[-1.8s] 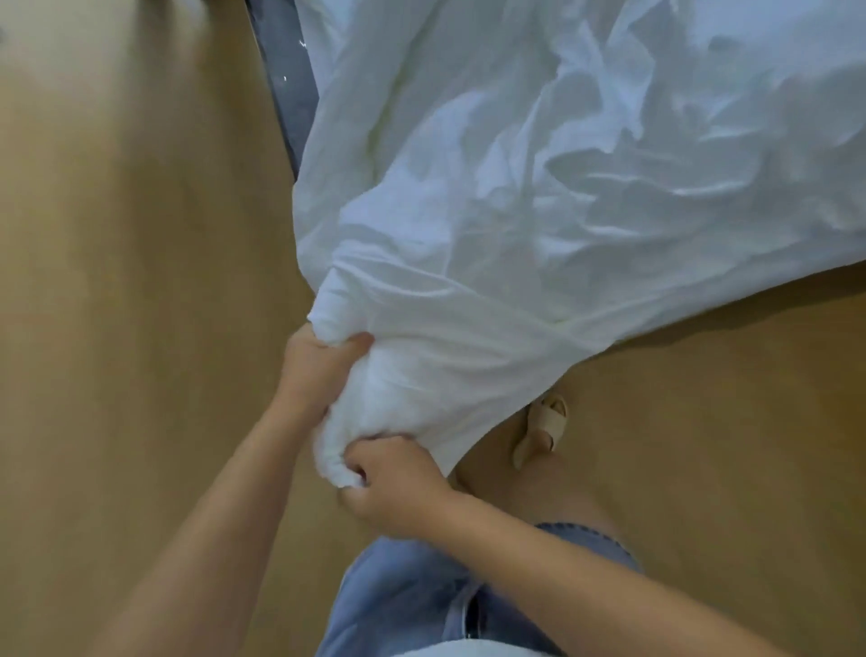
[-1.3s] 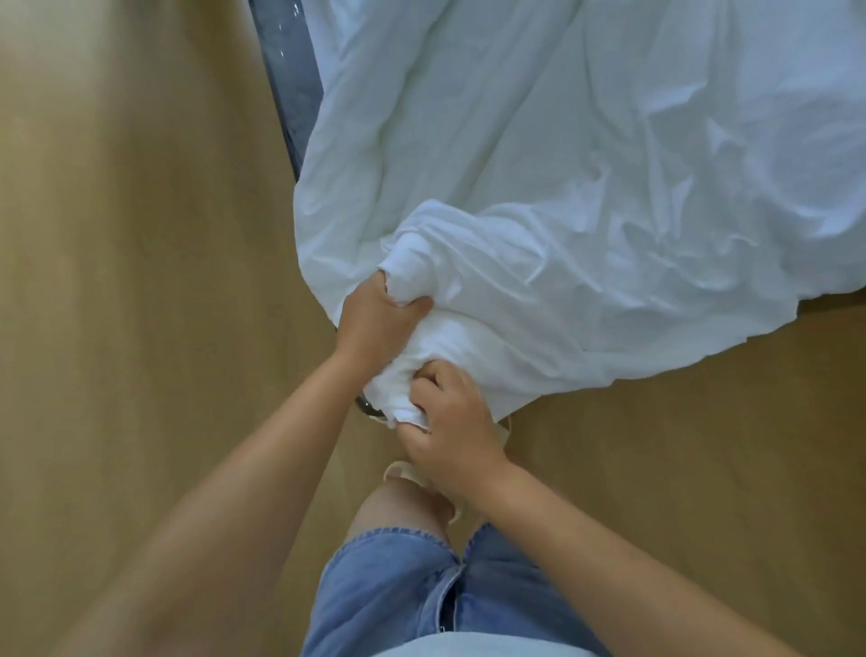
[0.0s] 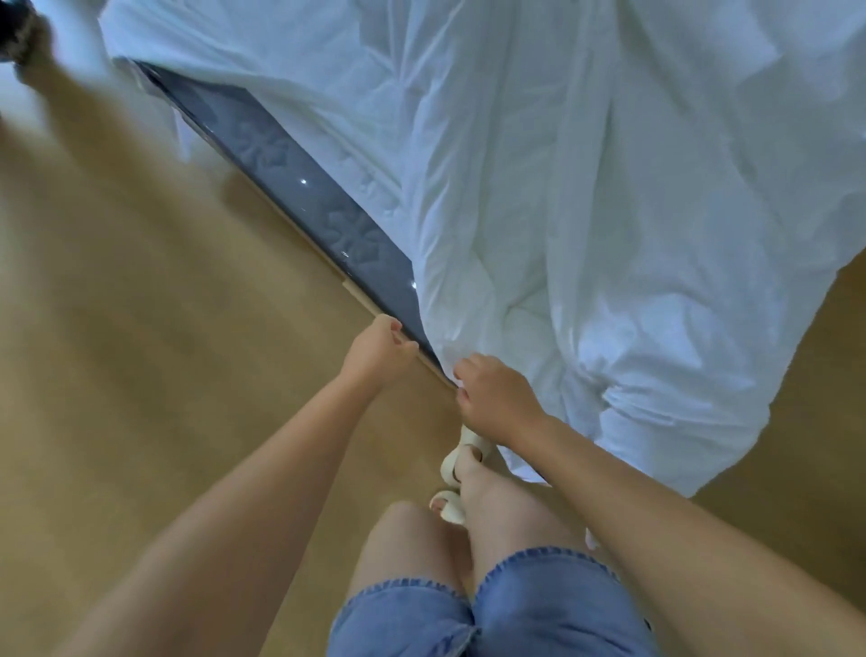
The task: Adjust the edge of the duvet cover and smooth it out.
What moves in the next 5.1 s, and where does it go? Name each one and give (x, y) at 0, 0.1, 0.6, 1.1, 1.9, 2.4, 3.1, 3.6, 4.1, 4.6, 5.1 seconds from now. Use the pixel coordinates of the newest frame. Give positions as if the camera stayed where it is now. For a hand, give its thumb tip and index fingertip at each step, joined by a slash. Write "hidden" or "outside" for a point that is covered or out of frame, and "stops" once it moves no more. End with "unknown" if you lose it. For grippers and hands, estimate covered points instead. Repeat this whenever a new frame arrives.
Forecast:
white duvet in its cover: (636, 217) (636, 217) (636, 217) (636, 217) (636, 217) (636, 217) (636, 217) (636, 217) (624, 89) (570, 70) (506, 91)
white bed sheet: (291, 61) (291, 61) (291, 61) (272, 52) (290, 128) (313, 206) (335, 204) outside stops
left hand: (412, 338)/(398, 324) (396, 302)/(383, 288) (352, 167)/(361, 146) (331, 201)/(320, 198) (306, 291)/(316, 295) (358, 373)/(368, 374) (396, 406)/(399, 395) (448, 128)/(458, 116) outside outside (300, 10)/outside
right hand: (465, 380)/(464, 377) (442, 354)/(437, 347) (355, 215)/(363, 197) (362, 206)/(374, 177) (357, 317)/(349, 308) (373, 390)/(378, 387) (425, 411)/(429, 428) (462, 144)/(484, 139) outside outside (381, 49)/(391, 6)

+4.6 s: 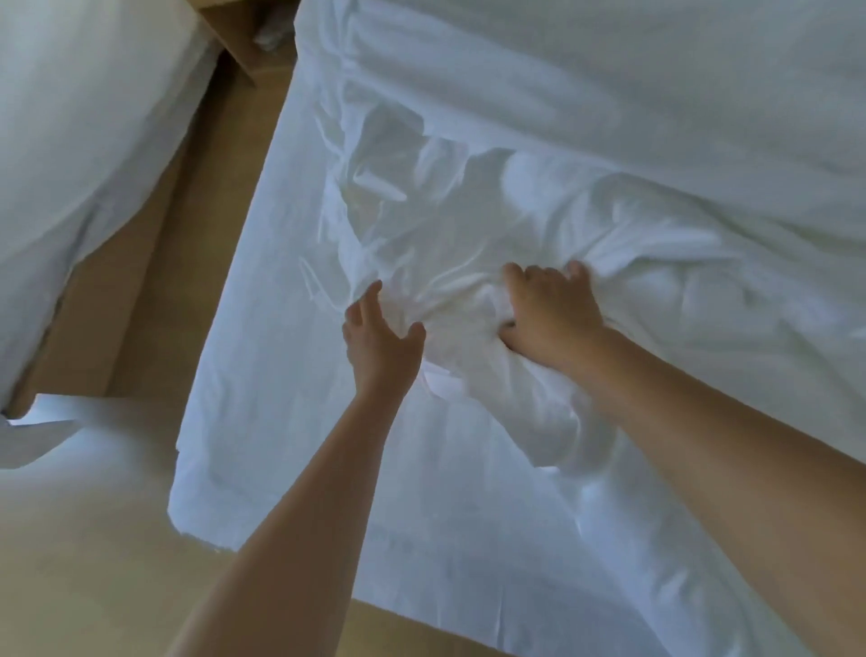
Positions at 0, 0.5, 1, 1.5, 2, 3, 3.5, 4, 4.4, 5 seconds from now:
white duvet in its cover: (609, 230) (559, 289) (591, 288) (586, 302) (583, 303) (564, 301) (573, 292) (580, 300) (580, 297) (592, 309)
left hand: (418, 322)/(376, 281) (396, 462)/(371, 430) (315, 443)/(325, 453) (301, 475)/(301, 457) (265, 433)/(263, 433) (296, 543)/(304, 545) (257, 465)/(245, 464) (302, 476)/(307, 478) (305, 474)/(289, 485) (324, 459)/(317, 471)
right hand: (496, 319)/(507, 267) (514, 444)/(491, 390) (472, 470)/(454, 425) (305, 486)/(314, 437) (353, 498)/(354, 467) (318, 483)/(300, 481) (356, 482)/(307, 465) (286, 488)/(349, 476) (362, 475)/(381, 479) (364, 475)/(368, 489)

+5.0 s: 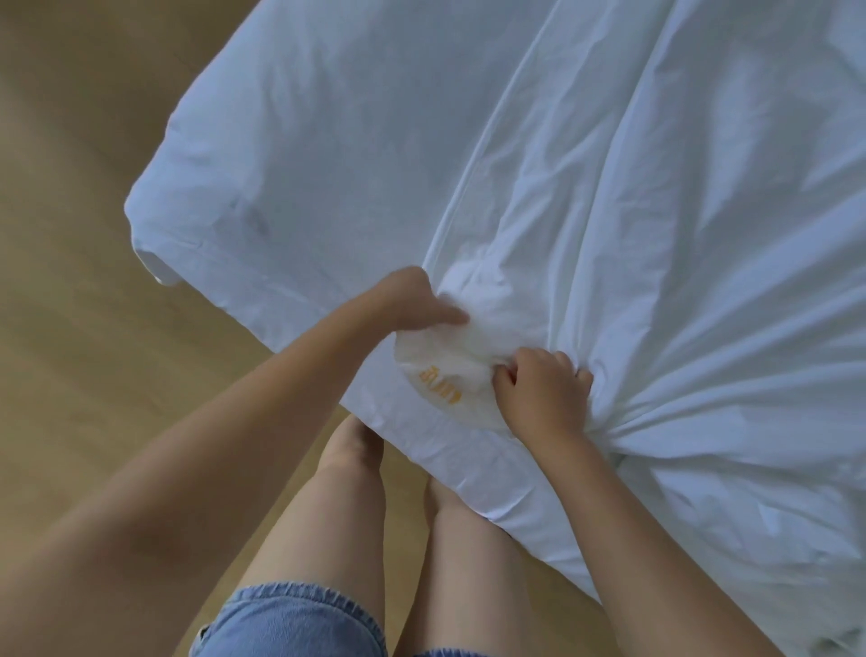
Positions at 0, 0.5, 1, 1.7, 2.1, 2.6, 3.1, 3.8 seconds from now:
white duvet in its cover: (677, 284) (682, 317) (687, 338) (661, 316) (670, 299) (705, 292) (708, 293) (729, 291)
left hand: (466, 313)/(429, 310) (448, 360)/(420, 332) (450, 300)/(426, 315) (446, 302)/(448, 315) (424, 270)/(456, 309) (439, 284)/(451, 302) (482, 288)/(496, 313) (539, 321)/(541, 331)
right hand: (509, 360)/(521, 384) (516, 365)/(547, 399) (499, 364)/(533, 340) (444, 345)/(482, 308) (479, 320)/(491, 317) (546, 357)/(559, 369) (545, 359)/(562, 375) (518, 318)/(525, 321)

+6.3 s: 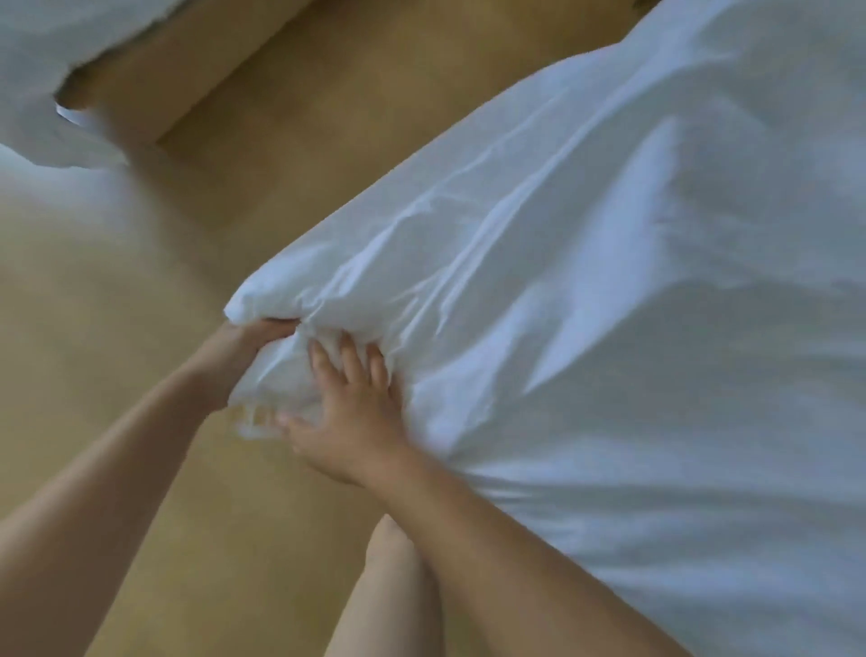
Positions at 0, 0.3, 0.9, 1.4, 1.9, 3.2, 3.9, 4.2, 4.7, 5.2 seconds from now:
white duvet in its cover: (636, 312) (589, 329) (571, 339) (542, 338) (528, 330) (720, 375) (750, 398) (750, 383) (739, 358) (749, 353)
right hand: (278, 413)/(316, 336) (378, 424)/(385, 355) (366, 416)/(374, 413) (365, 413)/(375, 418) (363, 425)/(383, 420) (588, 392)/(618, 421) (640, 342)/(630, 344) (667, 341)/(639, 343) (648, 345)/(615, 334) (656, 329)/(637, 332)

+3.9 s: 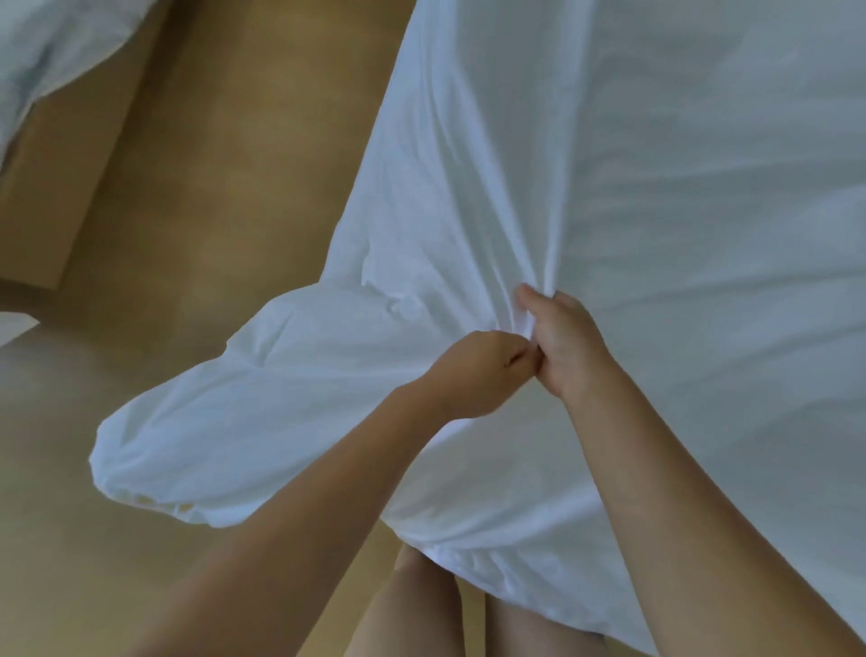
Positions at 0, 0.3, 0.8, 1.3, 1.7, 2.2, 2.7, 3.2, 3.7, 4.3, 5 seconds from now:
white duvet in its cover: (622, 298) (631, 278) (621, 256) (621, 249) (628, 239) (626, 249) (496, 222) (402, 258) (391, 269) (503, 328) (744, 452)
left hand: (530, 352)/(504, 378) (490, 294)/(438, 281) (470, 283)/(436, 290) (429, 271)/(419, 288) (494, 282)/(465, 288) (463, 338)/(435, 302) (253, 238)/(260, 236) (261, 311)/(271, 305) (236, 324)/(245, 336) (488, 516)/(481, 456) outside
right hand: (515, 288)/(509, 294) (544, 273)/(524, 285) (536, 283)/(507, 284) (530, 266)/(514, 277) (557, 260)/(525, 269) (557, 289)/(554, 307) (381, 218)/(422, 210) (343, 309)/(356, 319) (333, 322)/(341, 337) (521, 449)/(524, 452) (829, 562)/(799, 544)

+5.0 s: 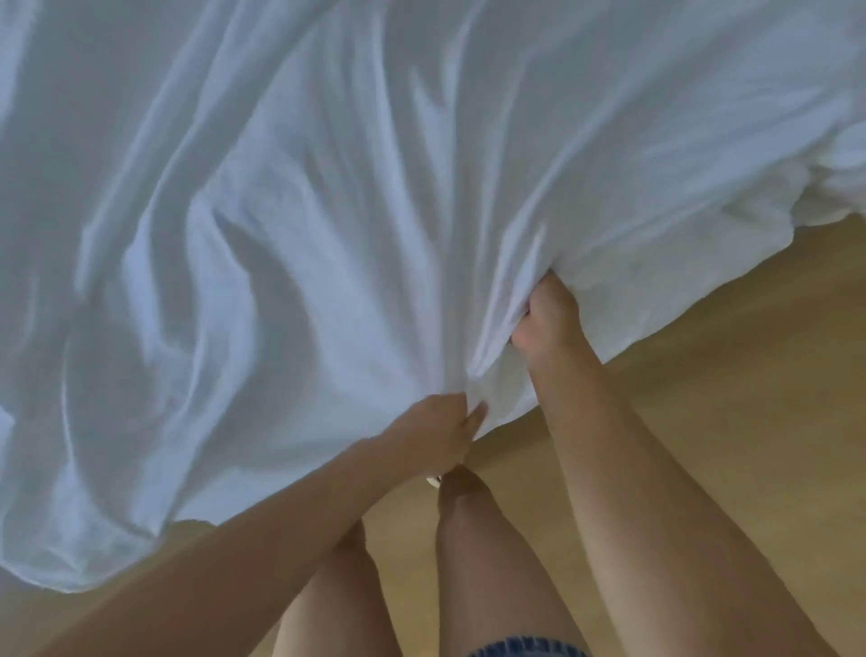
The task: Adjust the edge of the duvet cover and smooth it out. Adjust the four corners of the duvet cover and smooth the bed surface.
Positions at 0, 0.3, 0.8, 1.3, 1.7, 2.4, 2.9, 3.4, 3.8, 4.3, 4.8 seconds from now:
white duvet in its cover: (392, 217) (444, 235) (469, 267) (409, 235) (380, 24) stops
left hand: (480, 397)/(463, 429) (503, 485)/(517, 436) (516, 493)/(510, 480) (481, 475)/(472, 486) (259, 532)/(261, 511) outside outside outside outside outside outside
right hand: (521, 257)/(508, 260) (663, 424)/(637, 435) (687, 389)/(673, 394) (579, 390)/(607, 363) (234, 448)/(248, 415) outside outside outside outside outside outside

